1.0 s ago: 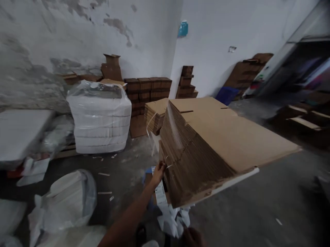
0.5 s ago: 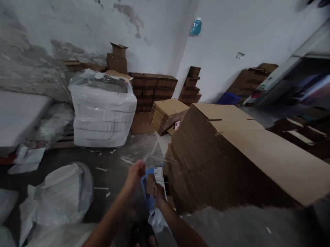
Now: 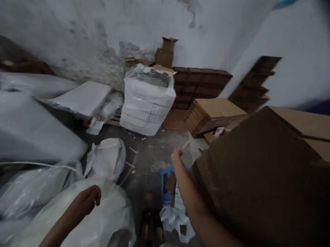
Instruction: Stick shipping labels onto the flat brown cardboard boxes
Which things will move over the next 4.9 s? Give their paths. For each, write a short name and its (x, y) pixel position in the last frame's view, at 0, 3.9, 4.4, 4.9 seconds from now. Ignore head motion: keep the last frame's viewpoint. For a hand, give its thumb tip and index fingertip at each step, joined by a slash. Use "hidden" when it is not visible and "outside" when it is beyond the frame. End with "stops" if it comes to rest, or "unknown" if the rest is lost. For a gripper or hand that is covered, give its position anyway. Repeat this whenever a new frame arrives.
strip of white shipping labels: (179, 198) (179, 198) (179, 217) outside
left hand: (102, 187)/(98, 199) outside outside outside
right hand: (173, 141)/(172, 140) (172, 215)/(174, 217) unknown

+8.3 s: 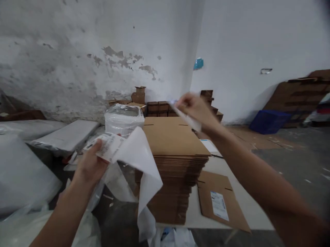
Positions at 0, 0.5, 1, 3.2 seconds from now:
strip of white shipping labels: (118, 151) (140, 164) (146, 158) (148, 156)
flat brown cardboard box: (171, 137) (185, 140) (225, 196) (225, 196)
single white shipping label: (186, 117) (186, 141) (228, 201) hidden
left hand: (107, 140)/(116, 134) (143, 149)/(146, 145) (155, 148)/(151, 139) (154, 145)/(150, 135)
right hand: (175, 109)/(174, 109) (215, 140)/(214, 146) (227, 153)/(224, 147) (240, 161)/(240, 160)

